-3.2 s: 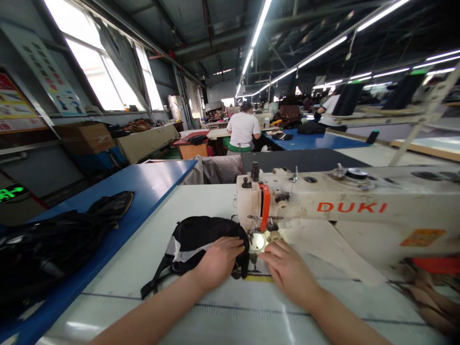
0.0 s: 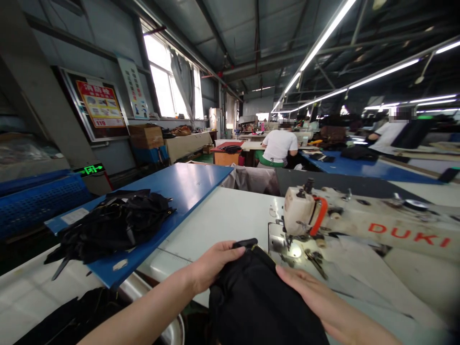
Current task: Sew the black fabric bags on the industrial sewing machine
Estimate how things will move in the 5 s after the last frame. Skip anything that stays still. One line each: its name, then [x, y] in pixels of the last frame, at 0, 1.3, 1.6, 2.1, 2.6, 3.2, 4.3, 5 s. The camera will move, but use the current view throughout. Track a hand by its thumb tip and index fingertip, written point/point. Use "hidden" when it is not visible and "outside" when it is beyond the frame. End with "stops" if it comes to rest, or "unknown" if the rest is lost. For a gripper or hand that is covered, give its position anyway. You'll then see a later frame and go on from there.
black zippered fabric bag with white label: [259, 302] [237, 278] [249, 279] [256, 277] [261, 273] [265, 274] [268, 270] [269, 264]
left hand: [247, 251]/[251, 256] [260, 249]/[261, 249] [269, 251]/[270, 244] [265, 254]/[272, 241] [274, 256]/[274, 256] [276, 255]/[275, 258] [278, 256]/[274, 256] [282, 254]/[278, 253]
right hand: [279, 265]/[269, 273] [266, 262]/[263, 268] [272, 261]/[270, 271] [279, 261]/[279, 273] [282, 260]/[283, 272] [277, 261]/[278, 265] [303, 271]/[298, 268] [365, 293]/[364, 300]

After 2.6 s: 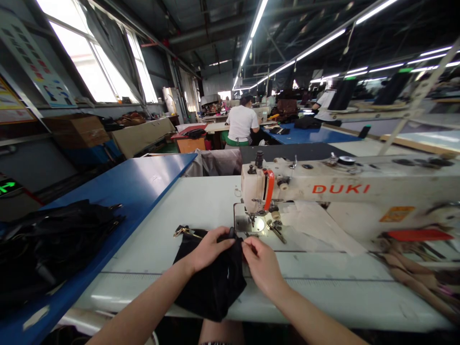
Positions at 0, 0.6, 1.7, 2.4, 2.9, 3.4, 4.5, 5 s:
black zippered fabric bag with white label: [210, 274] [213, 276] [214, 269] [219, 261] [218, 261] [213, 262] [226, 261] [225, 262]
left hand: [235, 241]/[236, 239] [236, 240]/[236, 242] [239, 240]/[236, 239] [243, 235]/[241, 234] [240, 233]/[238, 232] [238, 233]/[234, 232] [247, 233]/[244, 232] [244, 233]/[242, 233]
right hand: [242, 243]/[244, 254] [237, 246]/[239, 249] [262, 246]/[258, 245] [313, 246]/[313, 252] [288, 246]/[284, 248] [257, 243]/[250, 241] [262, 252]/[255, 251] [262, 243]/[254, 245]

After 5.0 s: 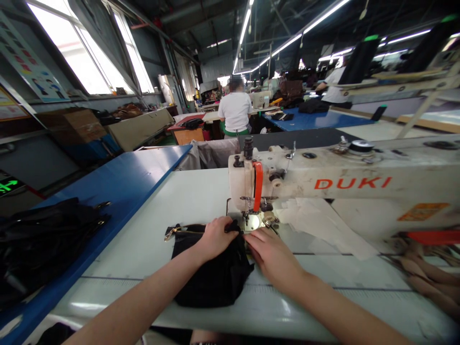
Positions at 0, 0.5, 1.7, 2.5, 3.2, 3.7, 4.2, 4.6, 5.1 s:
black zippered fabric bag with white label: [212, 266] [211, 267] [212, 268] [209, 268] [211, 269] [216, 253] [217, 251] stops
left hand: [236, 233]/[233, 233] [236, 239]/[244, 233] [237, 234]/[237, 235] [238, 235]/[227, 233] [238, 236]/[225, 237] [243, 226]/[231, 227] [242, 223]/[236, 220] [241, 223]/[233, 219] [247, 234]/[250, 230]
right hand: [254, 246]/[245, 248] [254, 247]/[245, 247] [250, 245]/[245, 246] [250, 245]/[246, 246] [253, 246]/[246, 245] [258, 236]/[251, 236] [258, 233]/[251, 233] [257, 238]/[249, 240] [255, 245]/[242, 239]

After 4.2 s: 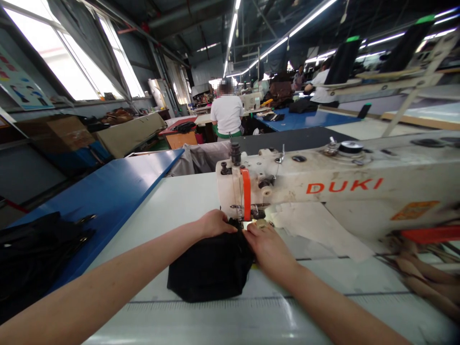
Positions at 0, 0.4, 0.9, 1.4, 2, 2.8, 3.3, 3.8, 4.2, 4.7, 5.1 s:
black zippered fabric bag with white label: [210, 263] [212, 263] [210, 261] [210, 262] [210, 259] [210, 254] [210, 252] [193, 290] [179, 307] [135, 295] [162, 319]
left hand: [236, 230]/[230, 227] [234, 230]/[226, 226] [240, 242]/[244, 238] [234, 246]/[241, 241] [229, 247]/[240, 241] [225, 241]/[239, 233] [224, 239]/[239, 231] [212, 274]/[229, 265] outside/[197, 297] [96, 273]/[120, 255] [131, 300]/[130, 278]
right hand: [252, 240]/[245, 240] [251, 246]/[242, 248] [250, 254]/[236, 248] [251, 242]/[244, 241] [251, 243]/[246, 243] [251, 240]/[246, 240] [251, 241]/[248, 240] [249, 246]/[244, 247] [251, 262]/[242, 262] [201, 314]/[195, 267] [189, 297]/[189, 285]

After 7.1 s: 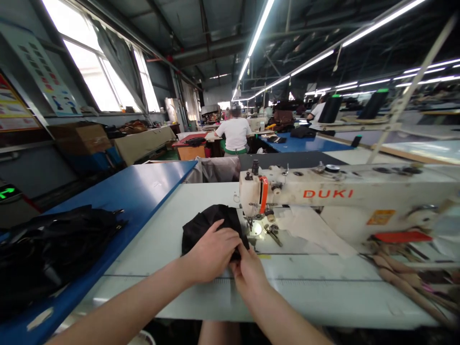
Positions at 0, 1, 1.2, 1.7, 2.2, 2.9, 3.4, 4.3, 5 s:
black zippered fabric bag with white label: [212, 238] [214, 245] [215, 242] [217, 237] [209, 236] [207, 233] [209, 234] [221, 228] [221, 228]
left hand: [234, 250]/[244, 247] [241, 277]/[251, 256] [237, 260]/[248, 252] [236, 251]/[246, 248] [225, 246]/[237, 240] [224, 243]/[235, 237] [226, 244]/[238, 239] [245, 242]/[249, 242] [246, 243]/[248, 242]
right hand: [237, 237]/[239, 241] [245, 244]/[248, 249] [245, 242]/[247, 247] [347, 278]/[339, 272] [284, 254]/[276, 253] [253, 241]/[252, 246] [261, 249]/[254, 237] [260, 250]/[255, 249] [262, 248]/[256, 250]

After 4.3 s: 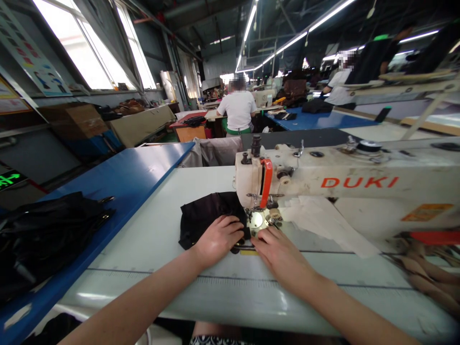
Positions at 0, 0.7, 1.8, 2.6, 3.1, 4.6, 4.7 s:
black zippered fabric bag with white label: [213, 220] [213, 219] [217, 214] [218, 211] [218, 206] [182, 266] [181, 272]
left hand: [240, 237]/[245, 235] [242, 237]/[244, 235] [242, 231]/[248, 227] [242, 227]/[248, 225] [242, 219]/[248, 217] [187, 278]/[191, 272] [159, 294]/[165, 290]
right hand: [258, 246]/[251, 244] [260, 244]/[253, 245] [258, 232]/[255, 234] [259, 229]/[256, 231] [261, 229]/[256, 228] [222, 233]/[219, 235] [223, 244]/[224, 248]

